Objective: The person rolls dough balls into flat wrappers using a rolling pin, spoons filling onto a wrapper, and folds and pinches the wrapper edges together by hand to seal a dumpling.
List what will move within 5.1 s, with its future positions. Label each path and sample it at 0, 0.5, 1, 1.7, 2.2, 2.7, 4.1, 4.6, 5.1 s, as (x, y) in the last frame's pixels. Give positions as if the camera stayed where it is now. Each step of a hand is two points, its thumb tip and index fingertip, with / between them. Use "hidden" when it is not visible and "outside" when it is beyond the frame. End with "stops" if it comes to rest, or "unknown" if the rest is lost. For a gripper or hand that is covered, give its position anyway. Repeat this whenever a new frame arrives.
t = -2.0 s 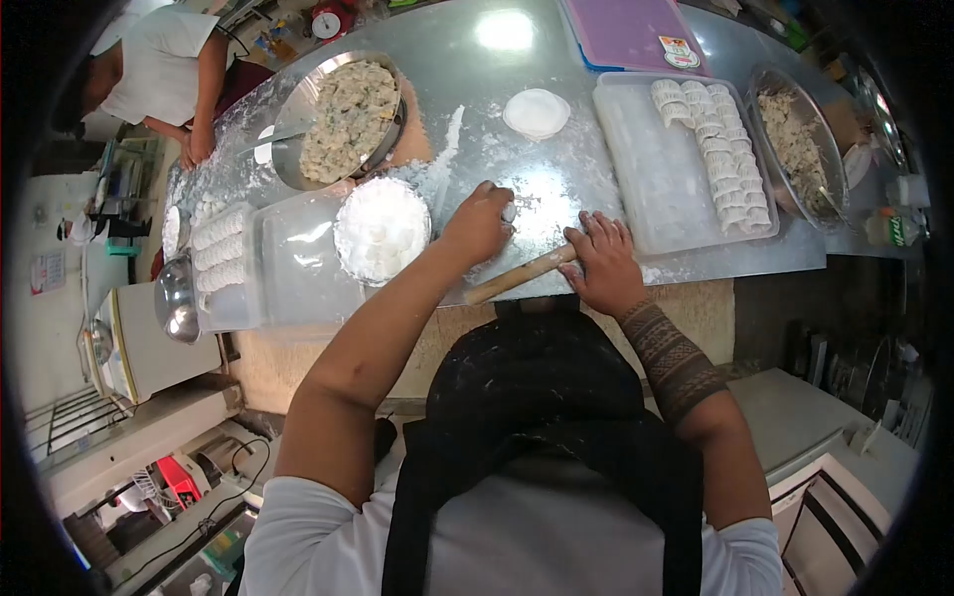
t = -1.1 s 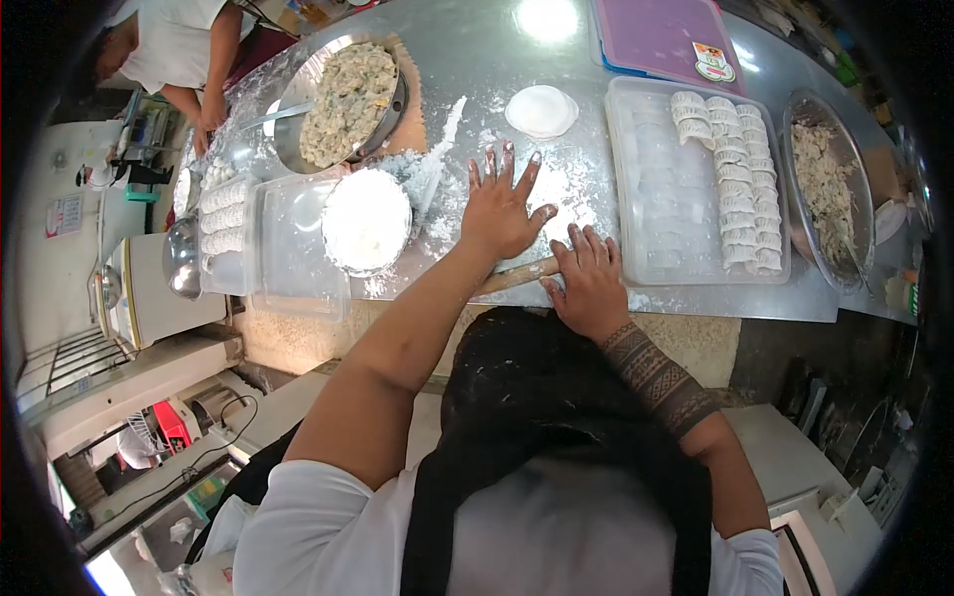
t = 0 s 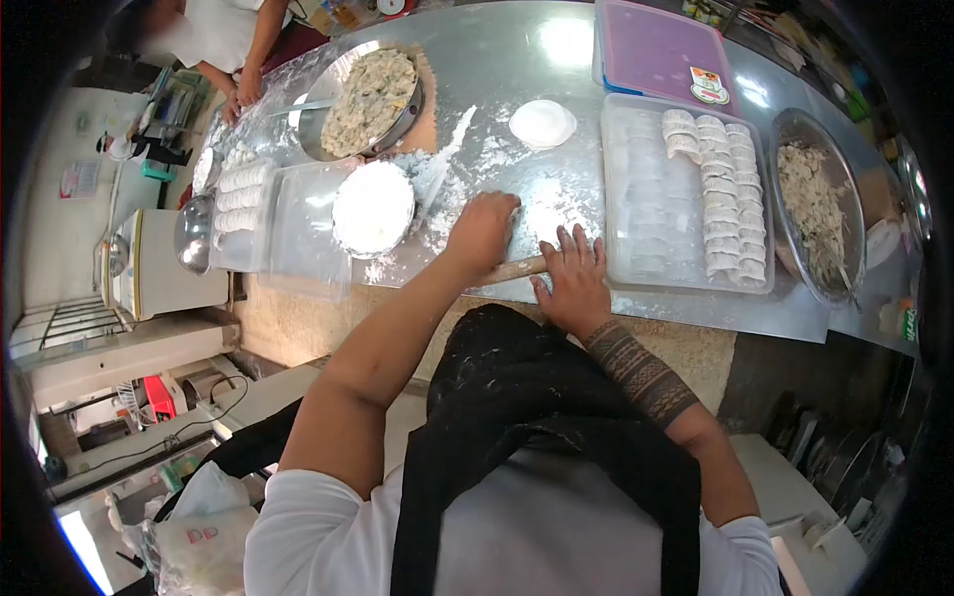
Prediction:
wooden rolling pin: (519, 268) (500, 271) (492, 234) (487, 227) (489, 229) (491, 233) (482, 265) (482, 268) (502, 290)
white dough wrapper: (514, 215) (507, 220) (489, 209) (490, 211) (489, 213) (490, 215) (493, 239) (488, 236) (506, 185)
left hand: (506, 221)/(513, 204) (509, 219)/(501, 208) (487, 224)/(492, 195) (478, 216)/(483, 202) (478, 218)/(485, 202) (486, 220)/(487, 205) (473, 237)/(479, 224) (467, 236)/(471, 226) (503, 182)/(508, 171)
right hand: (539, 279)/(547, 242) (543, 274)/(544, 250) (496, 193)/(506, 154) (484, 181)/(487, 141) (482, 181)/(484, 142) (484, 184)/(485, 146) (505, 225)/(504, 186) (498, 226)/(500, 186) (535, 282)/(544, 238)

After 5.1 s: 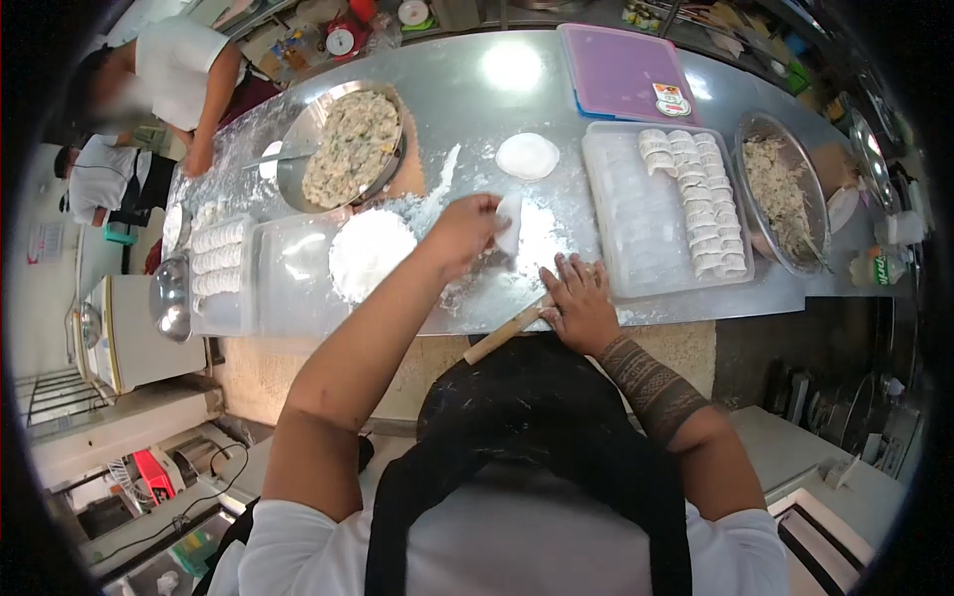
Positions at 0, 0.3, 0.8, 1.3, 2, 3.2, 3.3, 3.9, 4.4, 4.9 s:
white dough wrapper: (510, 222) (526, 145) (526, 150) stops
white dough wrapper: hidden hidden hidden hidden hidden hidden hidden (426, 228) (451, 241) (473, 253)
left hand: (510, 220)/(511, 208) (511, 152)/(501, 141) (554, 162)/(543, 129) (554, 187)/(538, 151) (381, 265)/(378, 248) (382, 256)/(384, 242) (378, 255)/(381, 240) (432, 234)/(435, 222) (506, 270)/(492, 247) (538, 238)/(522, 194)

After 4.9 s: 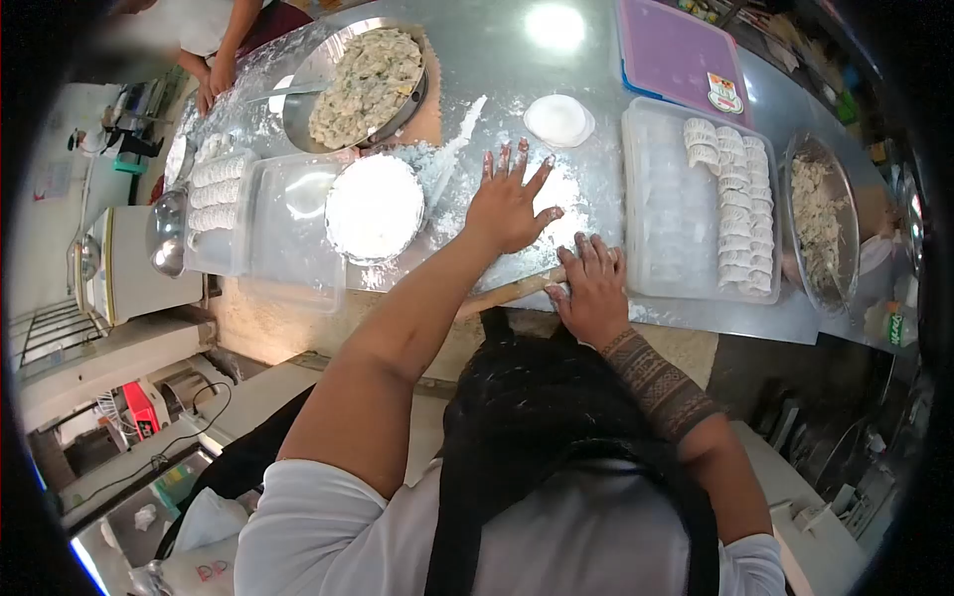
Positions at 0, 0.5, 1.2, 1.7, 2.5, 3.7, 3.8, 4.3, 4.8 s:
wooden rolling pin: (522, 286) (516, 291) (517, 287) (512, 291) (507, 237) (509, 294) stops
white dough wrapper: (485, 215) (504, 229) (504, 230) (505, 230) (501, 207) (509, 240) (507, 244) stops
left hand: (558, 211)/(548, 160) (509, 234)/(497, 220) (569, 213)/(564, 165) (505, 226)/(496, 211) (496, 222)/(501, 193) (491, 234)/(500, 222) (488, 247)/(496, 236) (487, 252)/(490, 245) (486, 250)/(491, 237)
right hand: (552, 285)/(566, 248) (550, 289)/(563, 251) (549, 285)/(562, 245) (547, 287)/(559, 247) (516, 188)/(525, 142) (547, 274)/(547, 229) (540, 260)/(537, 216) stops

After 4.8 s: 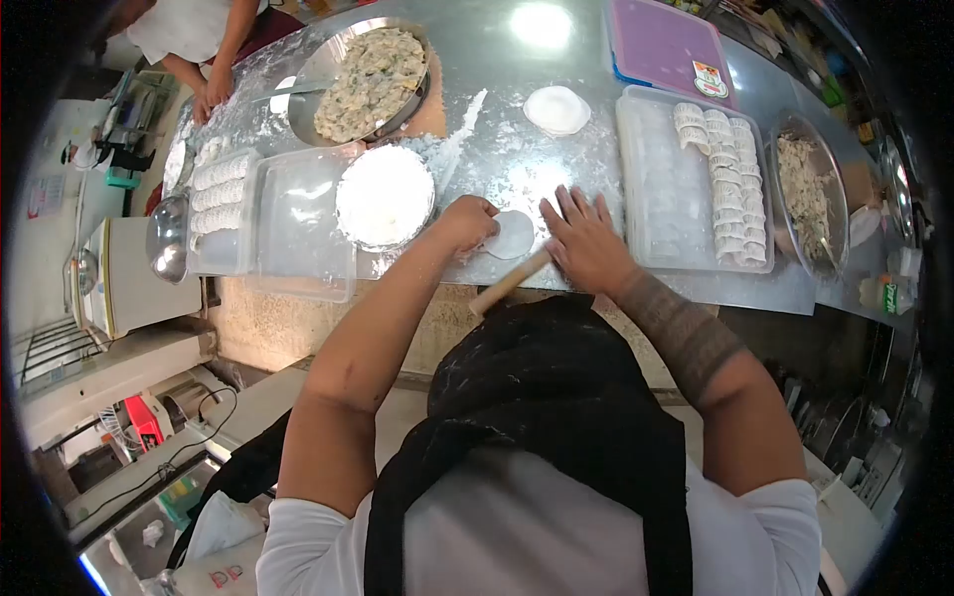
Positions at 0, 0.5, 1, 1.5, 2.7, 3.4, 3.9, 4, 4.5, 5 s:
white dough wrapper: (510, 234) (504, 229) (502, 226) (498, 230) (557, 109) stops
left hand: (495, 233)/(497, 222) (491, 227)/(495, 222) (488, 231)/(487, 224) (493, 234)/(489, 229) (511, 201)/(517, 183) (375, 190)/(374, 179) (369, 207)/(376, 197) (361, 211)/(367, 204) (378, 235)/(381, 216) (374, 213)/(378, 205)
right hand: (550, 242)/(548, 200) (551, 245)/(547, 203) (543, 241)/(536, 199) (547, 245)/(544, 202) (557, 271)/(565, 225) stops

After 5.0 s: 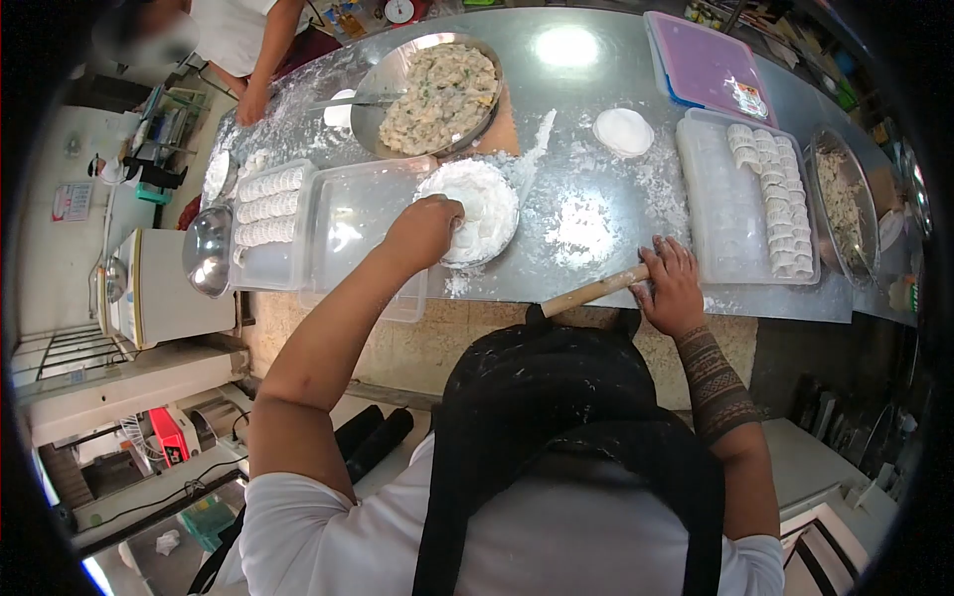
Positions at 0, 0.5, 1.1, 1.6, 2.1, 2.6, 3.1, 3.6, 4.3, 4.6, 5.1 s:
wooden rolling pin: (599, 289) (602, 287) (606, 285) (611, 283) (608, 285) (605, 286) (605, 282) (602, 267) (597, 247) (591, 256) (596, 268)
white dough wrapper: hidden (472, 204) (591, 222) (593, 222) (595, 222) (596, 222) (596, 222) (596, 222) (590, 213) (588, 232) (596, 246)
left hand: (453, 228)/(456, 221) (476, 213)/(478, 196) (600, 232)/(590, 209) (620, 216)/(600, 171) (626, 193)/(617, 165) (603, 230)/(593, 211) (618, 196)/(610, 164) (602, 204)/(592, 185) (586, 228)/(587, 208) (574, 239)/(577, 225) (577, 246)/(579, 232)

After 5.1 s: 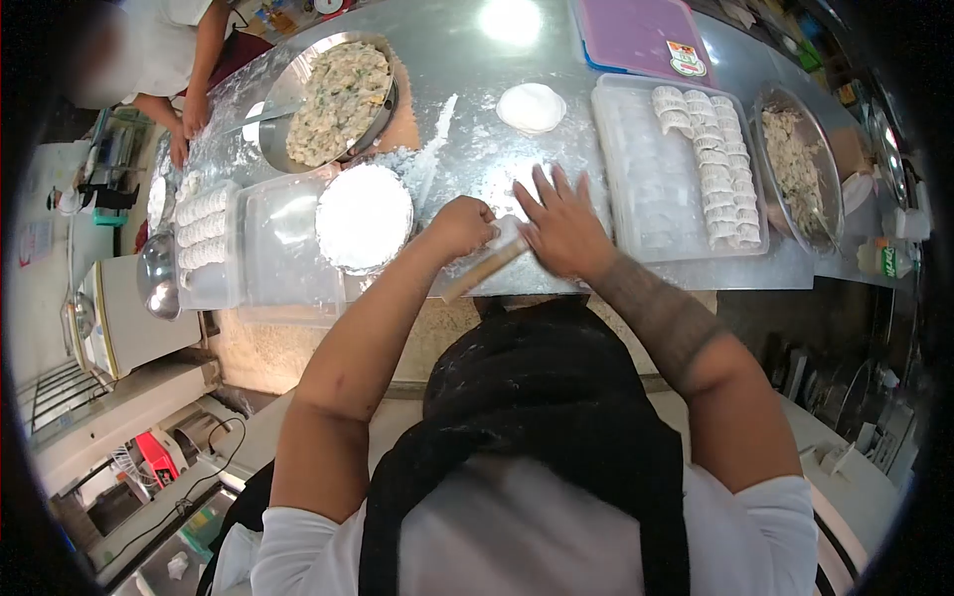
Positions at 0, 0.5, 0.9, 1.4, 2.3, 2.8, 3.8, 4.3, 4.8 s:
wooden rolling pin: (501, 258) (499, 265) (508, 282) (504, 279) (494, 255) (489, 251) (517, 282) stops
white dough wrapper: (505, 232) (501, 235) (499, 228) (497, 225) (492, 225) (485, 222) (535, 101) (527, 108) (527, 108)
left hand: (483, 236)/(487, 220) (481, 237)/(482, 225) (484, 227)/(486, 217) (487, 226)/(488, 215) (475, 220)/(480, 209) (471, 226)/(470, 213) (518, 92)/(518, 81) (431, 221)/(433, 201) (358, 227)/(356, 212)
right hand: (523, 226)/(519, 181) (526, 232)/(519, 187) (541, 255)/(540, 210) (534, 242)/(531, 197) (509, 208)/(501, 164) (496, 196)/(492, 151) (546, 274)/(547, 228) stops

